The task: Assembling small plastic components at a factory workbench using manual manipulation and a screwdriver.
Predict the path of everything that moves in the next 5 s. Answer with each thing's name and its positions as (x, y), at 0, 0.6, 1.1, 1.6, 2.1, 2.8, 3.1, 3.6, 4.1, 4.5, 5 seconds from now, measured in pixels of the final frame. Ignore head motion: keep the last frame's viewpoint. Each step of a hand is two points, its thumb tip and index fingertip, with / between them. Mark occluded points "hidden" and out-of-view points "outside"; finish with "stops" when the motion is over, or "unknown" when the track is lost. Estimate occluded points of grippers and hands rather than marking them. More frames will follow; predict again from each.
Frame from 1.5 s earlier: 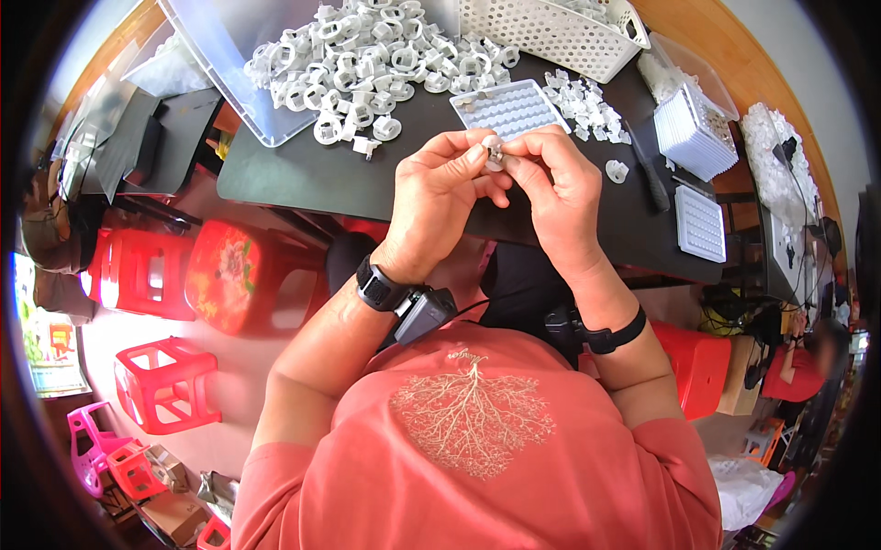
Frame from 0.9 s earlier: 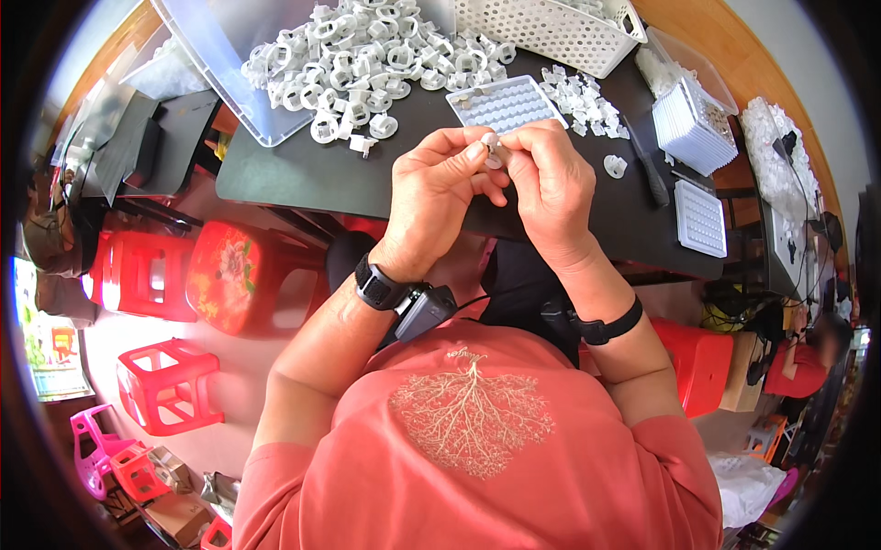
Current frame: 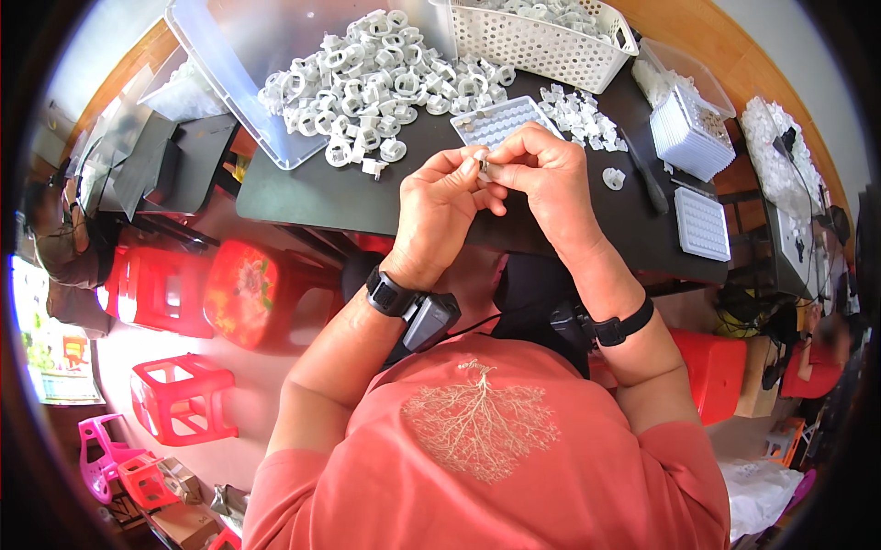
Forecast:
small white plastic insert: hidden hidden hidden (604, 138) (587, 157) (560, 186) (550, 250) (495, 167) (492, 167) hidden hidden
right hand: (490, 166)/(500, 169) (485, 155)/(491, 153) (522, 114)/(520, 112) (600, 131)/(600, 129) (579, 160)/(577, 156) (561, 217)/(570, 199) (555, 260)/(559, 250) (512, 166)/(514, 166) unknown

